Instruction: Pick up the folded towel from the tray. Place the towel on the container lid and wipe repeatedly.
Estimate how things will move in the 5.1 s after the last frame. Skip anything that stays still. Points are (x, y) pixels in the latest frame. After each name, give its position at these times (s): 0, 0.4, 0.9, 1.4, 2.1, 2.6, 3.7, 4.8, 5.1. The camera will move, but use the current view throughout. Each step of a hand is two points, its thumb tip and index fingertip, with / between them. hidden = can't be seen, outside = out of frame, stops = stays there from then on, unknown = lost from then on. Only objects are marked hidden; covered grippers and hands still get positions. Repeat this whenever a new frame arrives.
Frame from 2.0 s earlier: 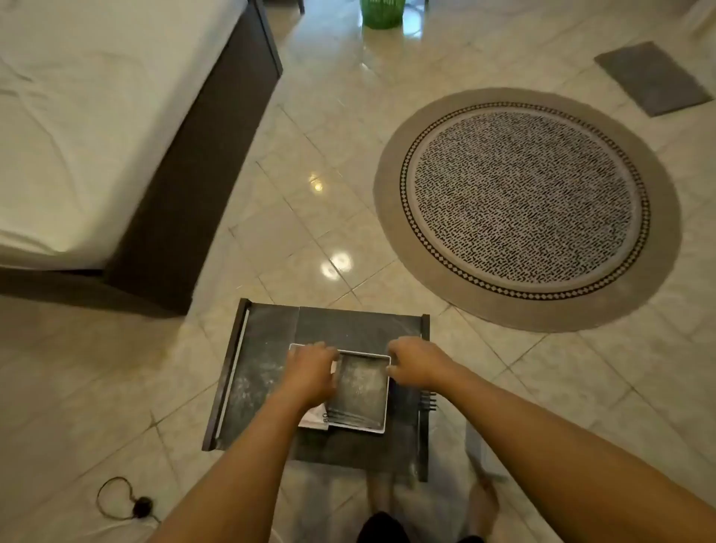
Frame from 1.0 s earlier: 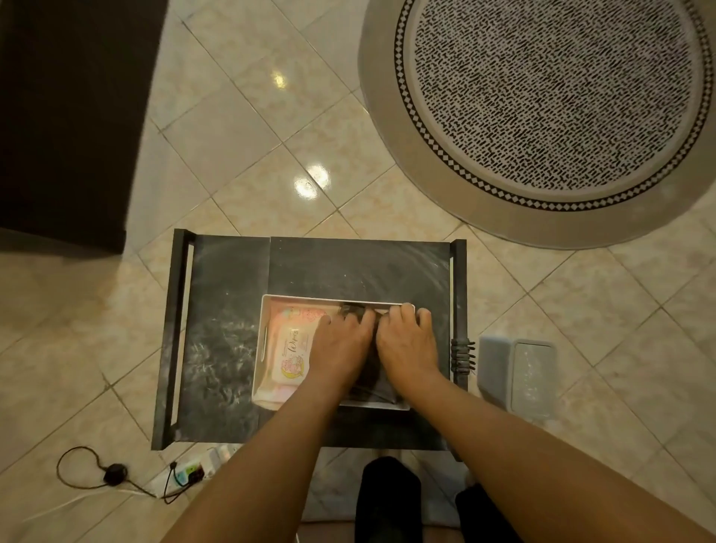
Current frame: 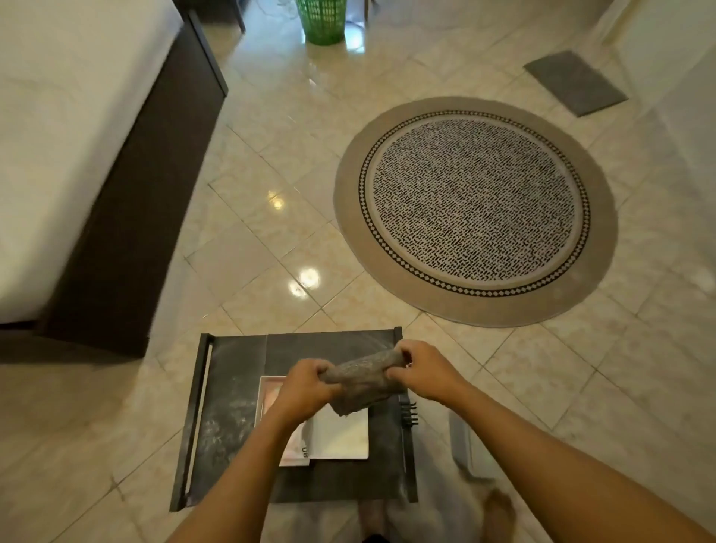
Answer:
folded gray towel: (364, 381) (474, 370) (520, 406) (482, 410) (509, 522) (487, 465) (481, 456) stops
left hand: (342, 387)/(342, 387) (444, 344)/(433, 333) (514, 399)/(498, 371) (479, 412)/(465, 374) (505, 518)/(490, 467) (484, 465)/(472, 428) (497, 453)/(494, 425) (489, 439)/(484, 415) (494, 441)/(490, 417)
right hand: (388, 370)/(393, 368) (498, 341)/(497, 303) (541, 399)/(522, 370) (500, 416)/(484, 381) (531, 521)/(515, 479) (504, 468)/(491, 431) (498, 453)/(495, 414) stops

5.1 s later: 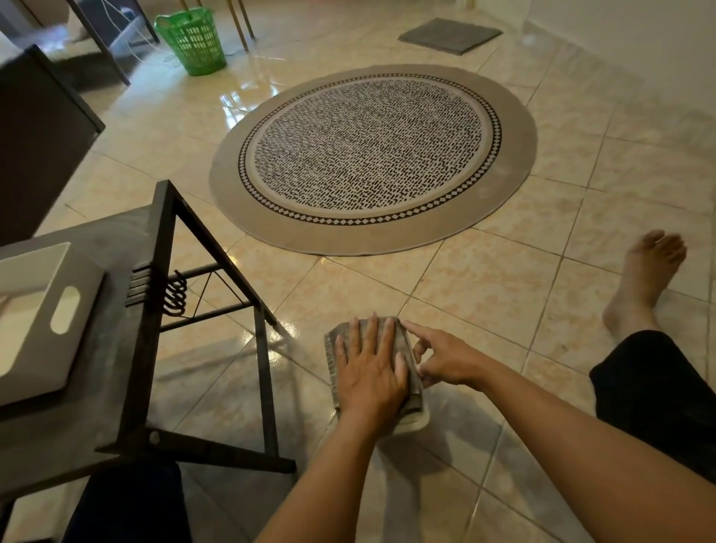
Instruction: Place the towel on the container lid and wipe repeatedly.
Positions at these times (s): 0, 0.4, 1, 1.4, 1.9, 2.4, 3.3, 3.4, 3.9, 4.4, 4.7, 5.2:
folded gray towel: (373, 371) (367, 371) (366, 381) (370, 391) (373, 386) (373, 380) (370, 388) (366, 390) (362, 388) (356, 385) (375, 384) (348, 390)
small gray lidded bin: (388, 390) (388, 390) (388, 390) (388, 390) (388, 390) (388, 390) (388, 390) (388, 390) (377, 385) (374, 382) (368, 399) (367, 395)
left hand: (400, 351)/(384, 313) (389, 352)/(371, 315) (391, 365)/(372, 328) (405, 395)/(388, 347) (405, 378)/(390, 337) (400, 377)/(388, 334) (400, 376)/(383, 336) (387, 383)/(366, 344) (396, 373)/(379, 332) (390, 385)/(391, 343) (409, 369)/(395, 329) (376, 385)/(355, 344)
right hand: (421, 373)/(400, 319) (416, 374)/(400, 319) (415, 368)/(398, 315) (415, 368)/(398, 318) (416, 372)/(396, 320) (417, 372)/(396, 321) (415, 373)/(396, 322) (414, 372)/(397, 319) (405, 385)/(417, 335) (416, 337)/(394, 324) (427, 375)/(405, 336) (413, 380)/(384, 338)

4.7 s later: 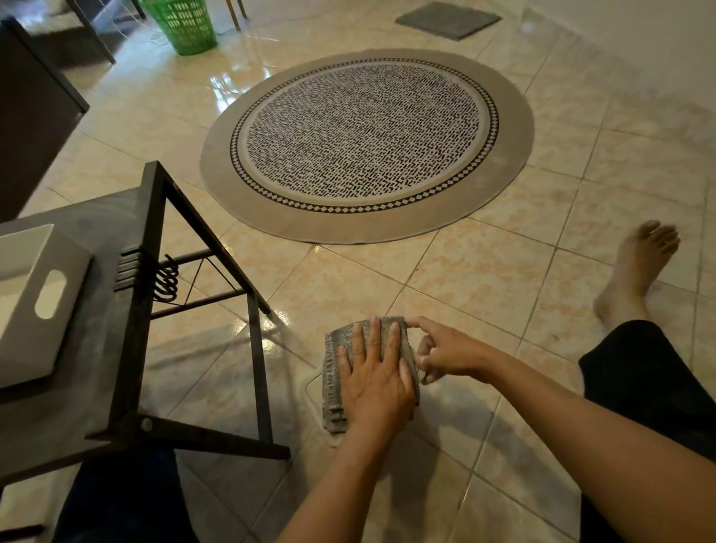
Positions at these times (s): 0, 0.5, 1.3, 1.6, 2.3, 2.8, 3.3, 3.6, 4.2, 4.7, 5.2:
folded gray towel: (370, 372) (343, 377) (361, 368) (360, 370) (356, 361) (324, 367) (317, 374) (321, 369) (328, 372) (340, 368) (340, 382)
small gray lidded bin: (362, 386) (362, 382) (346, 381) (345, 380) (344, 373) (348, 367) (346, 368) (344, 366) (347, 368) (362, 376) (362, 393)
left hand: (404, 357)/(391, 317) (371, 373)/(350, 332) (396, 364)/(382, 322) (397, 366)/(383, 326) (389, 352)/(381, 314) (356, 353)/(341, 317) (342, 357)/(317, 326) (353, 352)/(332, 317) (357, 356)/(334, 323) (369, 352)/(350, 317) (367, 358)/(343, 325)
right hand: (422, 362)/(400, 324) (408, 368)/(379, 326) (407, 360)/(384, 322) (407, 360)/(385, 323) (407, 359)/(386, 319) (404, 359)/(389, 320) (401, 357)/(382, 316) (400, 357)/(382, 317) (397, 372)/(397, 331) (402, 342)/(387, 333) (381, 353)/(351, 315)

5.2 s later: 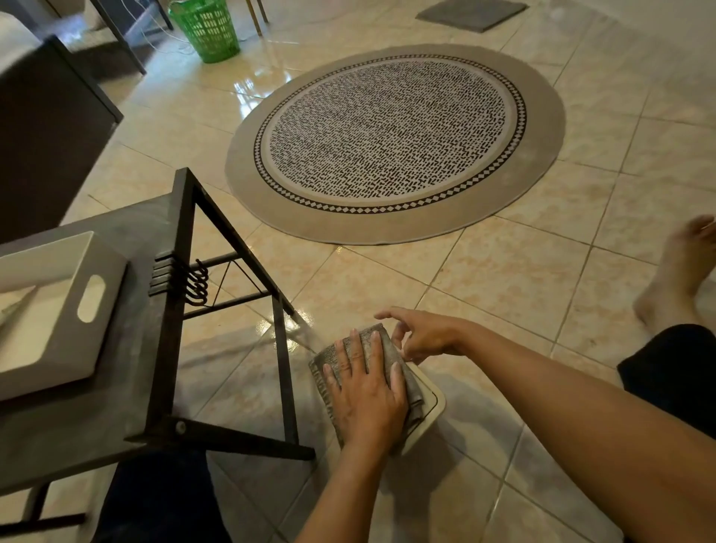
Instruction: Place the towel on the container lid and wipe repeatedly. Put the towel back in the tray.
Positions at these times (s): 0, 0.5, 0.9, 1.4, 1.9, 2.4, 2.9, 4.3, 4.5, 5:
folded gray towel: (366, 386) (385, 372) (382, 361) (386, 372) (377, 363) (392, 382) (394, 382) (340, 328) (298, 299) outside
small gray lidded bin: (388, 397) (404, 383) (399, 375) stops
left hand: (393, 362)/(368, 328) (415, 356)/(395, 318) (411, 343)/(391, 306) (418, 354)/(399, 317) (400, 347)/(380, 312) (424, 364)/(407, 325) (425, 362)/(407, 324) (340, 307)/(333, 301) (263, 269)/(251, 261) outside
right hand: (408, 356)/(376, 317) (432, 360)/(410, 313) (432, 358)/(408, 313) (429, 356)/(408, 312) (429, 357)/(408, 312) (436, 358)/(408, 315) (431, 358)/(407, 315) (367, 274)/(382, 246) (283, 254)/(299, 214) (10, 280)/outside

